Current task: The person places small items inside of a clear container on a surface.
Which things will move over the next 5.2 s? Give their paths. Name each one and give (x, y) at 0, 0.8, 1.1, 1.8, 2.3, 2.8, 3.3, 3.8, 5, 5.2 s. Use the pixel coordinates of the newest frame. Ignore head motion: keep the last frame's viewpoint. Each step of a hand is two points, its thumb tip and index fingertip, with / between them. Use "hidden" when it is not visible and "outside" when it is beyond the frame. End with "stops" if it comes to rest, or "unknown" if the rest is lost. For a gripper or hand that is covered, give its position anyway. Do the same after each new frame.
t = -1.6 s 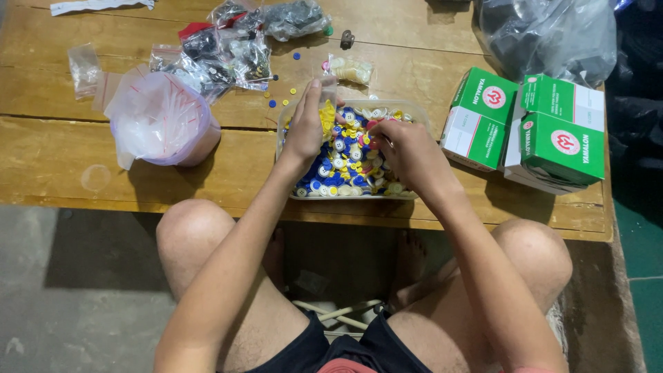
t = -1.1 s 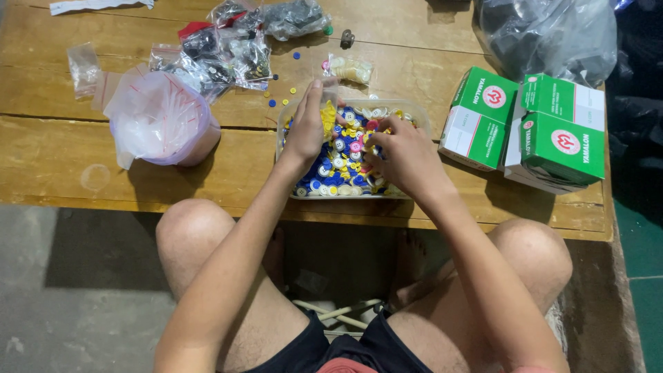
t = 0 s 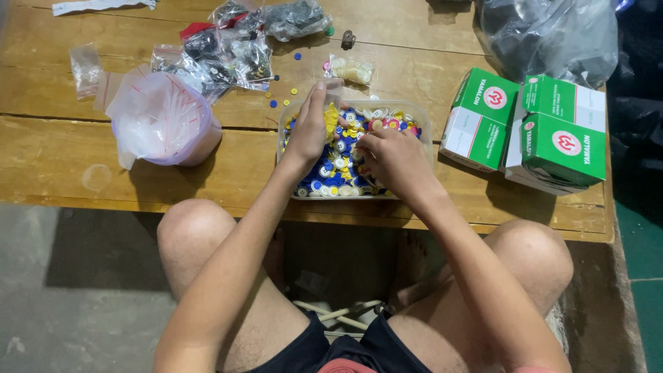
small clear zip bag of yellow buttons: (330, 116) (331, 116) (332, 116) (338, 113) (338, 114) (336, 113) (336, 114) (338, 116) (357, 139) (358, 139)
left hand: (320, 84)/(341, 81) (320, 84)/(341, 83) (320, 85)/(341, 83) (358, 104)/(353, 95) (357, 118)/(356, 93) (359, 114)/(350, 94) (361, 115)/(352, 95) (365, 115)/(355, 97) (378, 116)/(386, 112) (378, 116)/(385, 114)
right hand: (363, 153)/(360, 147) (375, 138)/(372, 134) (369, 150)/(363, 135) (376, 137)/(369, 129) (374, 125)/(372, 111) (374, 141)/(372, 141) (369, 145)/(370, 143) (371, 126)/(368, 121) (381, 114)/(377, 101) (378, 118)/(372, 105)

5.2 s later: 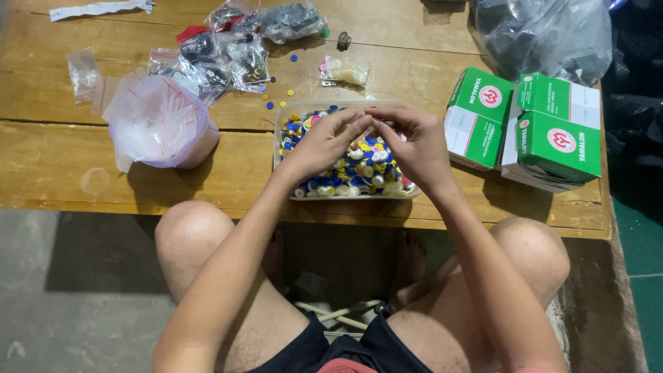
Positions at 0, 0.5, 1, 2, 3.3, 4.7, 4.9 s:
left hand: (372, 117)/(379, 115) (368, 115)/(381, 115) (361, 108)/(368, 130) (359, 108)/(356, 129) (363, 113)/(362, 128) (359, 111)/(363, 112) (355, 104)/(364, 110)
right hand: (372, 119)/(366, 107) (376, 120)/(367, 103) (363, 135)/(357, 102) (360, 152)/(354, 113) (382, 125)/(390, 90) (379, 116)/(378, 115) (414, 119)/(415, 107)

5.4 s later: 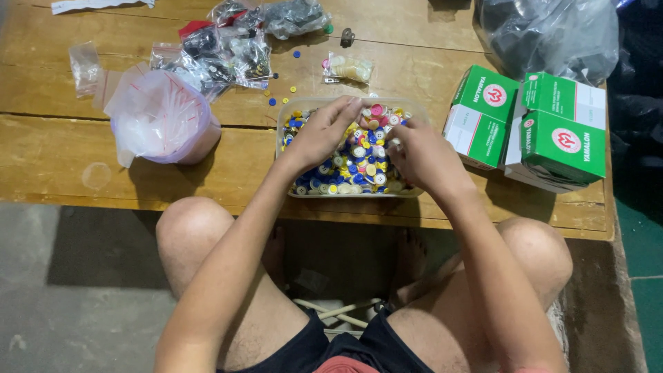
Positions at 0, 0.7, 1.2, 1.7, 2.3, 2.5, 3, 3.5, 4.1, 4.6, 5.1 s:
small clear zip bag of yellow buttons: (350, 130) (350, 133) (351, 125) (355, 125) (360, 131) (359, 137) (364, 114) (330, 75) (334, 86) (344, 92) (360, 119)
left hand: (359, 99)/(370, 111) (360, 104)/(368, 108) (368, 118)/(370, 111) (379, 118)/(385, 97) (384, 143)/(378, 112) (378, 118)/(378, 121) (371, 128)/(371, 110) (344, 94)/(340, 84) (344, 103)/(338, 87) (345, 84)/(358, 78) (376, 110)/(379, 99)
right hand: (393, 150)/(391, 139) (382, 174)/(374, 167) (380, 168)/(375, 160) (397, 113)/(397, 101) (382, 122)/(372, 115) (389, 122)/(377, 121) (418, 95)/(419, 79) (352, 171)/(345, 167) (344, 165)/(343, 150) (347, 153)/(345, 152) (396, 100)/(401, 87)

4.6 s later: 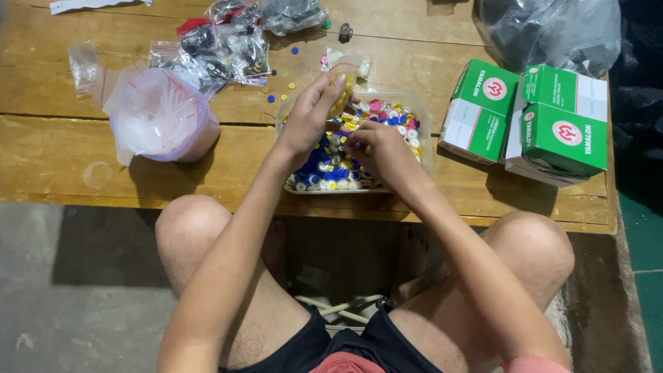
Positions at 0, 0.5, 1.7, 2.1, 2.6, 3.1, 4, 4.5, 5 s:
small clear zip bag of yellow buttons: (343, 87) (360, 115) (338, 105) (337, 107) stops
left hand: (343, 79)/(357, 73) (375, 105)/(378, 94) (345, 73)/(343, 78) (348, 76)/(342, 85) (350, 77)/(346, 86) stops
right hand: (347, 149)/(345, 149) (396, 95)/(400, 81) (360, 149)/(362, 149) (348, 156)/(344, 152) (350, 160)/(349, 155) (353, 159)/(356, 161) (345, 164)/(346, 151) (343, 158)/(346, 152) (338, 159)/(343, 162)

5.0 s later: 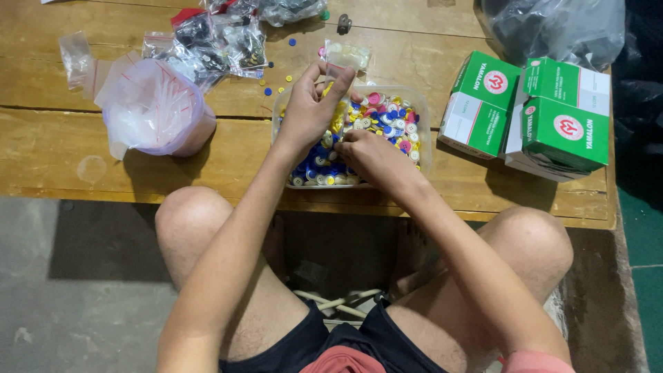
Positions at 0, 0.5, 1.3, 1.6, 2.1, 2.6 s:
small clear zip bag of yellow buttons: (338, 104) (338, 103) (341, 96) (341, 96) (339, 95) (355, 111)
left hand: (352, 70)/(345, 80) (350, 71)/(344, 78) (374, 101)/(354, 88) (371, 105)/(355, 85) (372, 100)/(351, 85) (371, 132)/(363, 102)
right hand: (337, 153)/(342, 156) (334, 161)/(331, 160) (371, 106)/(363, 102) (375, 107)/(368, 99) (390, 111)/(377, 94) (394, 103)/(378, 84)

